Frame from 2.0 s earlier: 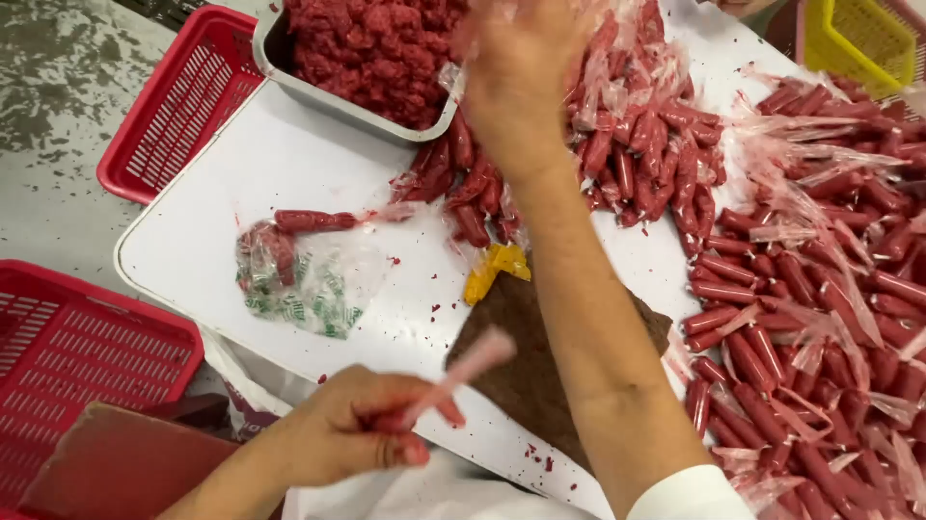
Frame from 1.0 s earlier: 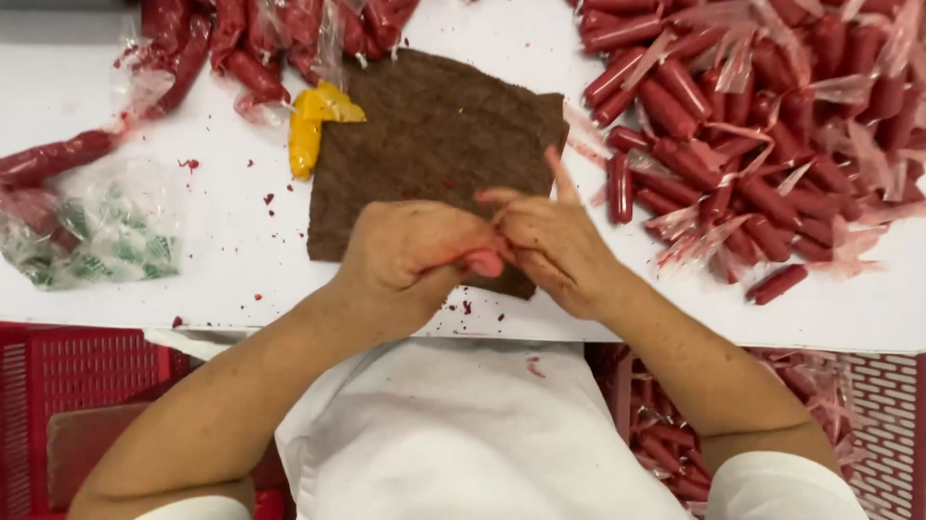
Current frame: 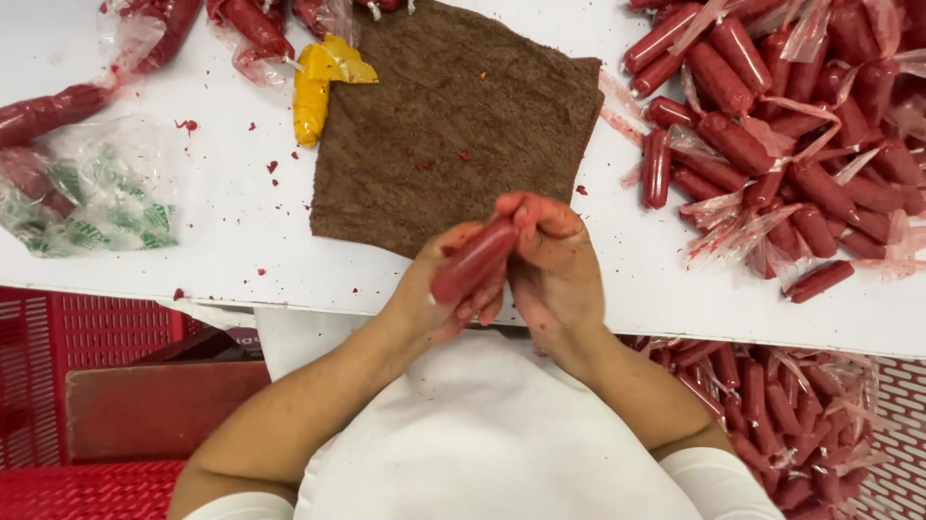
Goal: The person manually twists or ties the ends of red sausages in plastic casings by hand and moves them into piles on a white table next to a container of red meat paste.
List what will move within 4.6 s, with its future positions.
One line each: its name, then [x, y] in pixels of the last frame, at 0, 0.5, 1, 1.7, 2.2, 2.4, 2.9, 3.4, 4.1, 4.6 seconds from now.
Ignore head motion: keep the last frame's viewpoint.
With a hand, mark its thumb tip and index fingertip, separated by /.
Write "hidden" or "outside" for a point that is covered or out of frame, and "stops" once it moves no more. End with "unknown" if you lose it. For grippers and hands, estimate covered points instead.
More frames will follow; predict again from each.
red sausage in plastic casing: [473, 261] [486, 222] [479, 227] [473, 235] outside outside hidden hidden hidden hidden
red sausage in plastic casing: hidden hidden hidden hidden hidden hidden [530, 158] [469, 228] [518, 235] [506, 238]
left hand: [495, 250]/[503, 244] [499, 217]/[492, 232] [481, 239]/[468, 228] [486, 244]/[492, 242] outside outside [510, 173]/[554, 101] [488, 244]/[458, 250] [523, 262]/[515, 139] [551, 181]/[572, 197]
right hand: [526, 218]/[519, 224] [495, 236]/[495, 241] [496, 242]/[476, 219] [475, 241]/[475, 224] outside [602, 191]/[599, 155] [658, 60]/[625, 2] [543, 221]/[543, 159] [537, 215]/[530, 239] [509, 232]/[509, 247]

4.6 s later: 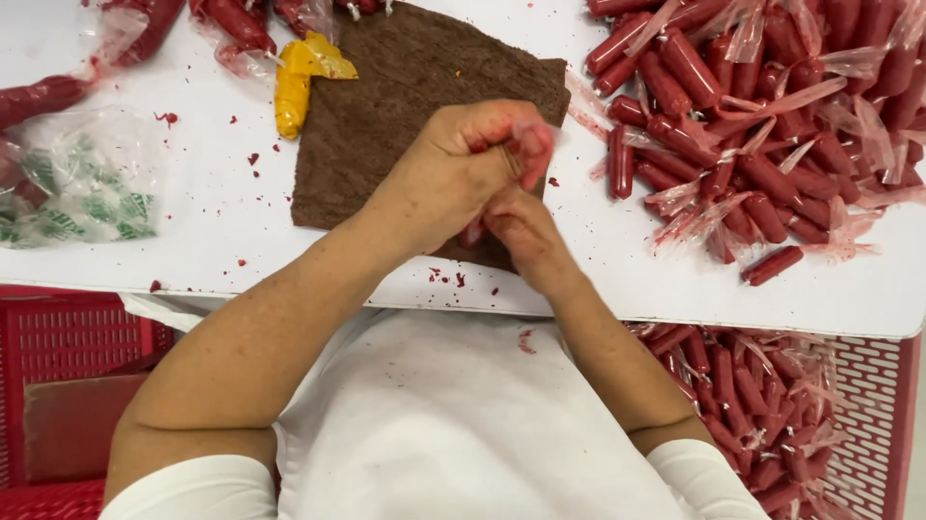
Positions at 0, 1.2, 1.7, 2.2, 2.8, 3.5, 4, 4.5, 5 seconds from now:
red sausage in plastic casing: [485, 214] [446, 312] [477, 206] [482, 222] [498, 221] [508, 226] [495, 254] [793, 65] hidden
left hand: [524, 154]/[544, 165] [441, 278]/[463, 273] [469, 232]/[468, 246] [494, 235]/[458, 227] [506, 283]/[514, 255] [485, 266]/[481, 224] [508, 248]/[504, 261] outside outside
right hand: [487, 214]/[488, 229] [494, 283]/[497, 293] [517, 218]/[495, 220] [499, 233]/[479, 216] [507, 199]/[500, 188] [486, 218]/[524, 186] [494, 279]/[486, 260] outside [615, 118]/[580, 84]

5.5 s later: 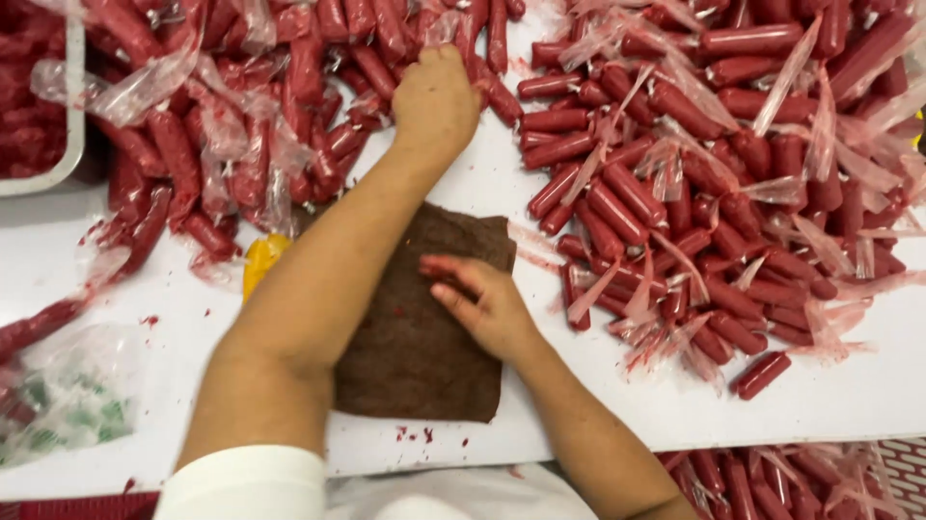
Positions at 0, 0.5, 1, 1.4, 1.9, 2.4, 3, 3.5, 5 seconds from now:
red sausage in plastic casing: hidden [443, 279] [343, 452] [418, 385] [407, 406] [399, 395] [387, 511] [387, 376] [427, 369]
left hand: [483, 89]/[446, 58] [456, 282]/[464, 270] [372, 485]/[382, 326] [441, 381]/[440, 380] [400, 332]/[407, 350] [364, 464]/[396, 477] [404, 489]/[409, 463] [412, 412]/[407, 436] [421, 377]/[417, 368]
right hand: [437, 290]/[426, 261] [536, 231]/[487, 191] [499, 320]/[451, 366] [552, 361]/[563, 253] [430, 376]/[424, 397] [381, 451]/[379, 427] [428, 485]/[448, 485] [413, 425]/[415, 419] [407, 373]/[416, 357]

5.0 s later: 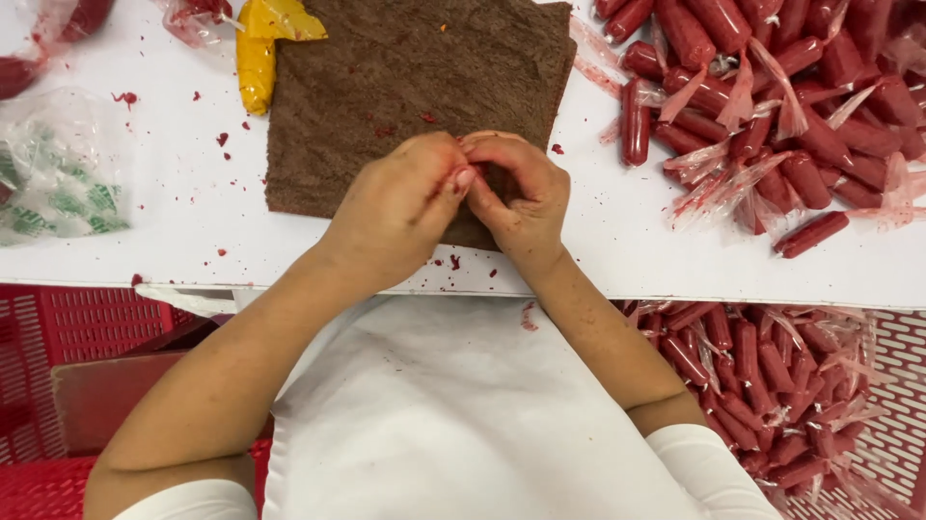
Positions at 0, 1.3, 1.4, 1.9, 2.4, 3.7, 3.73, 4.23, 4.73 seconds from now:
red sausage in plastic casing: hidden outside [526, 74] [446, 229] [461, 226] [427, 231] [421, 226] [310, 232] [48, 292]
left hand: [471, 178]/[466, 168] outside [495, 92]/[485, 94] [453, 180]/[437, 79] [477, 234]/[478, 236] [465, 261]/[421, 237] [461, 257]/[429, 212] [353, 272]/[353, 216] [103, 289]/[132, 252]
right hand: [454, 172]/[465, 155] [577, 84]/[512, 50] [611, 36]/[546, 12] [544, 76]/[492, 119] [547, 165]/[531, 175] [437, 225]/[460, 209] [425, 230]/[448, 209] [383, 160]/[412, 157] unknown

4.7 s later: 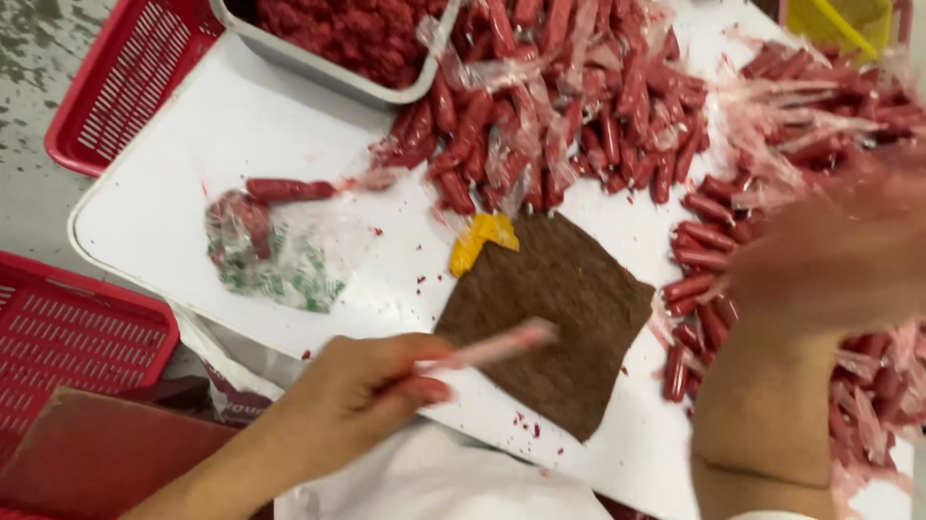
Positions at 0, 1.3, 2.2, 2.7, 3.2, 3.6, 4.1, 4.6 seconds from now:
red sausage in plastic casing: [405, 376] [483, 353] [532, 323] [519, 387] [526, 362] [520, 366] [512, 384] [742, 275]
left hand: [454, 390]/[469, 370] [485, 432]/[494, 444] [590, 382]/[588, 399] [596, 429]/[581, 387] [586, 398]/[593, 350] [564, 421]/[576, 404] [594, 392]/[593, 397] [687, 206]/[724, 178]
right hand: [868, 221]/[791, 305] [502, 425]/[489, 417] [622, 382]/[603, 382] [592, 393]/[578, 402] [586, 370]/[578, 365] [580, 365]/[585, 356] [578, 394]/[569, 349] [874, 324]/[912, 297]

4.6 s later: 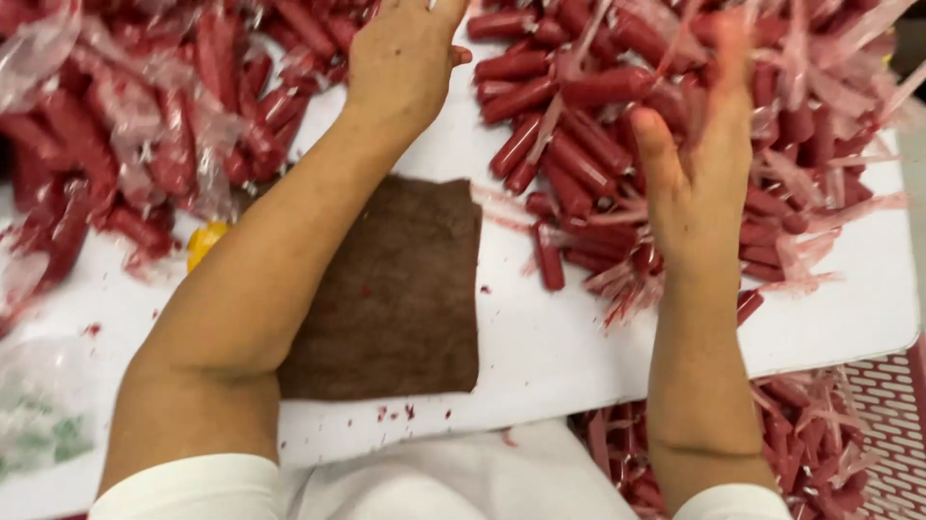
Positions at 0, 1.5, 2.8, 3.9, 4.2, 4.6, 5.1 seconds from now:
red sausage in plastic casing: hidden [340, 355] outside [321, 348] [369, 398] [357, 380] [368, 352]
left hand: [453, 52]/outside [301, 303]/[332, 331] outside/[232, 497] [371, 396]/[378, 420] [366, 399]/[362, 401] [387, 421]/[348, 374] [378, 391]/[351, 355]
right hand: [639, 127]/[692, 45] [363, 352]/[352, 375] [329, 409]/[330, 413] [359, 386]/[362, 383] [384, 398]/[375, 411] [375, 386]/[352, 379] [360, 358]/[367, 332]

